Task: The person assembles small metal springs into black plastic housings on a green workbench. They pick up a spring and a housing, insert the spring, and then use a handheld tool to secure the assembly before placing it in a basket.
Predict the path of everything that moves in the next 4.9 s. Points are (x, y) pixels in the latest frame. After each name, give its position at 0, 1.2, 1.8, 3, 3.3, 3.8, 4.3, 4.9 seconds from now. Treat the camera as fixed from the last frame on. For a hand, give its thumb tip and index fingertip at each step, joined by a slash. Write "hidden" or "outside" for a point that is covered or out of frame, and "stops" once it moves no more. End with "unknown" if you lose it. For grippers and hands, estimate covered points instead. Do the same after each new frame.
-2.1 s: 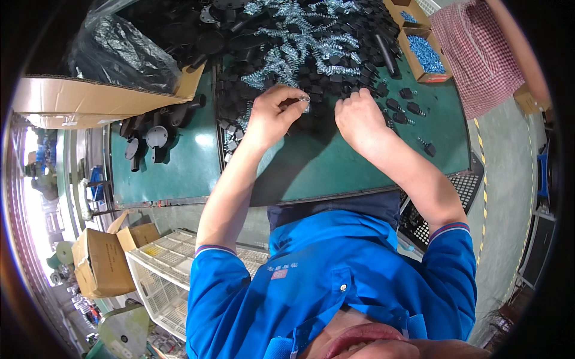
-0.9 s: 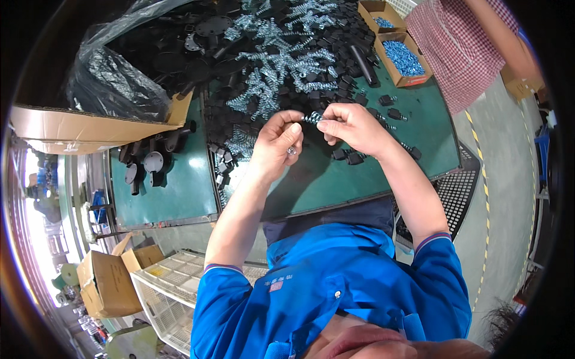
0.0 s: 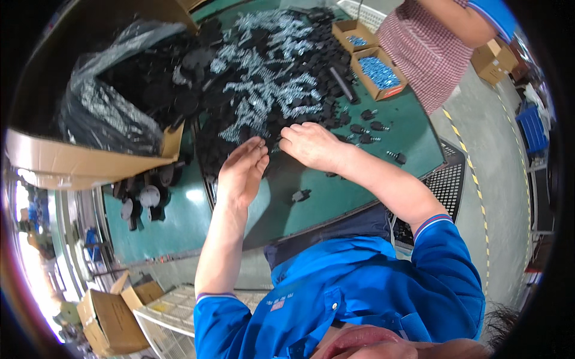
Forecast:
small metal spring: (262, 145) (305, 161) hidden hidden hidden hidden hidden hidden
black plastic housing: hidden (315, 163) (390, 127) hidden hidden hidden hidden hidden
black plastic housing: hidden hidden hidden hidden hidden hidden (332, 146) (319, 172)
small metal spring: hidden hidden hidden hidden hidden hidden (309, 159) (311, 174)
left hand: (252, 148)/(258, 139) (299, 157)/(310, 150) (320, 186)/(316, 184) (286, 179)/(285, 169) (288, 177)/(284, 165) (272, 146)/(267, 142) (297, 161)/(299, 154) (306, 171)/(305, 171)
right hand: (292, 151)/(292, 147) (319, 167)/(314, 153) (389, 133)/(393, 125) (281, 149)/(282, 147) (282, 148)/(284, 146) (294, 142)/(293, 136) (331, 156)/(331, 137) (324, 177)/(318, 163)

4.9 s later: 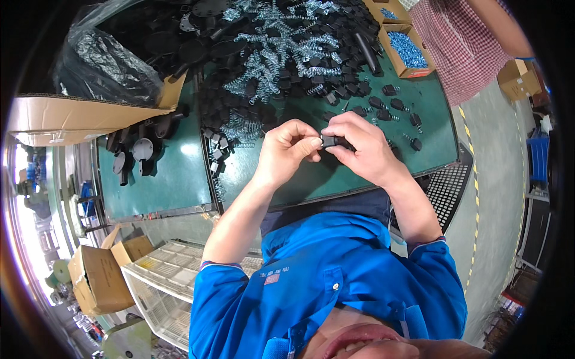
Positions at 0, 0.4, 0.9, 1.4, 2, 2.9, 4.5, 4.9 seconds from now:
black plastic housing: (330, 141) (356, 168) hidden hidden hidden hidden hidden hidden
small metal spring: (320, 142) (345, 167) hidden hidden hidden hidden hidden hidden
black plastic housing: hidden hidden hidden hidden (345, 136) (336, 112) (349, 137) hidden
small metal spring: hidden hidden hidden hidden (261, 86) (318, 136) (331, 140) hidden
left hand: (315, 137)/(314, 137) (342, 162)/(331, 157) (281, 119)/(280, 116) (267, 138)/(266, 135) (265, 79)/(263, 77) (311, 140)/(309, 131) (323, 139)/(321, 137) (306, 166)/(314, 155)
right hand: (334, 147)/(330, 131) (354, 177)/(355, 160) (360, 128)/(362, 122) (319, 157)/(319, 155) (341, 146)/(340, 129) (325, 120)/(331, 105) (347, 139)/(352, 126) (326, 130)/(327, 128)

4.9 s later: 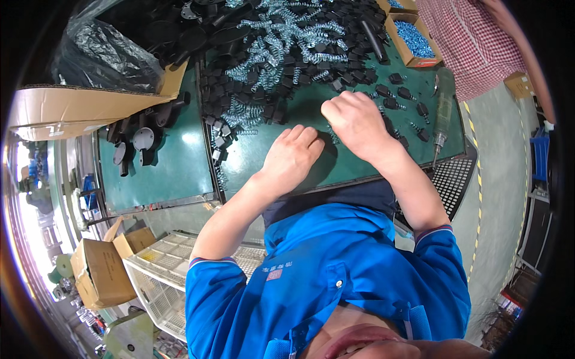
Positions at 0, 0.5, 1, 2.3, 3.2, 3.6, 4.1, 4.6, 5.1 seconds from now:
black plastic housing: hidden hidden hidden hidden (335, 70) (334, 101) (354, 148) (345, 146) (345, 146)
small metal spring: hidden hidden hidden hidden (313, 104) (321, 111) (340, 128) (357, 145) (357, 145)
small metal spring: hidden hidden hidden hidden hidden hidden hidden (321, 79) (307, 104)
left hand: (312, 155)/(320, 144) (318, 157)/(320, 146) (293, 139)/(296, 123) (295, 99)/(293, 92) (302, 108)/(302, 101) (308, 112)/(309, 108) (320, 114)/(317, 105) (314, 81)/(311, 76) (301, 110)/(299, 101)
right hand: (333, 118)/(333, 116) (329, 119)/(330, 117) (306, 79)/(309, 79) (320, 107)/(322, 100) (337, 80)/(335, 64) (336, 111)/(333, 92) (351, 158)/(352, 144) (346, 116)/(348, 104) (328, 93)/(335, 82)

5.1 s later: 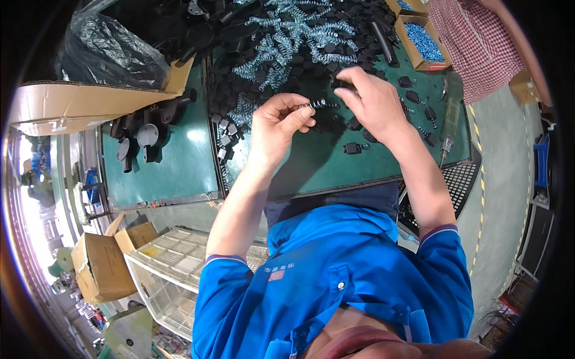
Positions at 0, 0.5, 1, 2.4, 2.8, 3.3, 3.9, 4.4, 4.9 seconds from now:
black plastic housing: (342, 86) (351, 116) (354, 120) hidden hidden hidden hidden hidden hidden
small metal spring: (315, 104) (337, 119) (340, 123) hidden hidden hidden hidden hidden hidden
black plastic housing: hidden hidden hidden (379, 93) (358, 66) (351, 55) (373, 68) (363, 55) (351, 56)
small metal spring: hidden hidden hidden (335, 55) (327, 72) (322, 59) (349, 78) (327, 64) (330, 64)
left hand: (308, 110)/(307, 101) (334, 119)/(334, 118) (337, 122)/(330, 140) (326, 56)/(321, 49) (315, 77)/(310, 69) (281, 53)/(269, 44) (348, 81)/(339, 79) (327, 47)/(318, 71) (323, 70)/(323, 56)
right hand: (337, 94)/(344, 83) (346, 129)/(348, 107) (346, 126)/(344, 116) (375, 100)/(382, 86) (349, 68)/(350, 62) (340, 64)/(346, 51) (360, 69)/(364, 60) (355, 58)/(363, 45) (342, 63)/(346, 49)

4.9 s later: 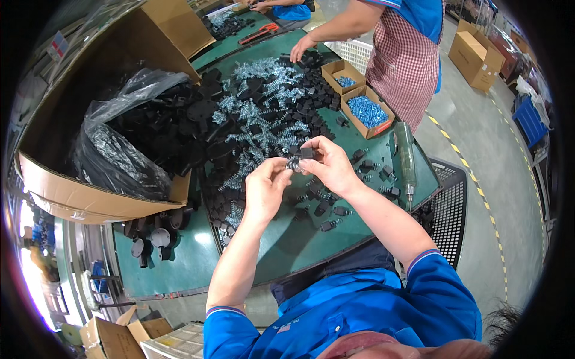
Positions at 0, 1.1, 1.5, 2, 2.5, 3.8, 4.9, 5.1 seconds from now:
black plastic housing: (306, 153) (324, 156) (309, 154) (310, 171) (313, 191) hidden hidden hidden
small metal spring: (293, 165) (301, 170) (287, 189) (286, 185) (304, 194) hidden hidden hidden
left hand: (288, 171)/(287, 160) (295, 173)/(297, 165) (278, 181)/(288, 177) (282, 190)/(279, 183) (302, 191)/(303, 190) (332, 143)/(330, 141) (320, 201)/(323, 195) (321, 203)/(324, 198)
right hand: (301, 162)/(302, 149) (314, 159)/(313, 153) (300, 162)/(302, 149) (307, 182)/(304, 168) (314, 199)/(310, 186) (332, 117)/(331, 114) (341, 200)/(338, 184) (340, 203)/(336, 189)

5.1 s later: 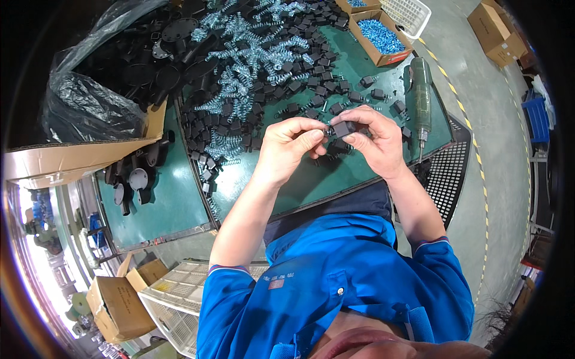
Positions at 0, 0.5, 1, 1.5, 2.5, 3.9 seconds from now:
black plastic housing: (343, 128) (344, 111) hidden hidden hidden hidden
small metal spring: (329, 132) (333, 114) hidden hidden hidden hidden
large cardboard box with plastic liner: (81, 106) (81, 106) (55, 115) (62, 156) (88, 103) (88, 103)
left hand: (319, 133)/(323, 127) (320, 102)/(337, 110) (144, 130)/(139, 128) (113, 177)/(112, 178) (153, 164)/(141, 159) (286, 177)/(296, 166)
right hand: (344, 136)/(340, 118) (345, 117)/(342, 99) (345, 55)/(339, 41) (295, 92)/(281, 76) (435, 92)/(443, 83) (390, 45)/(388, 44)

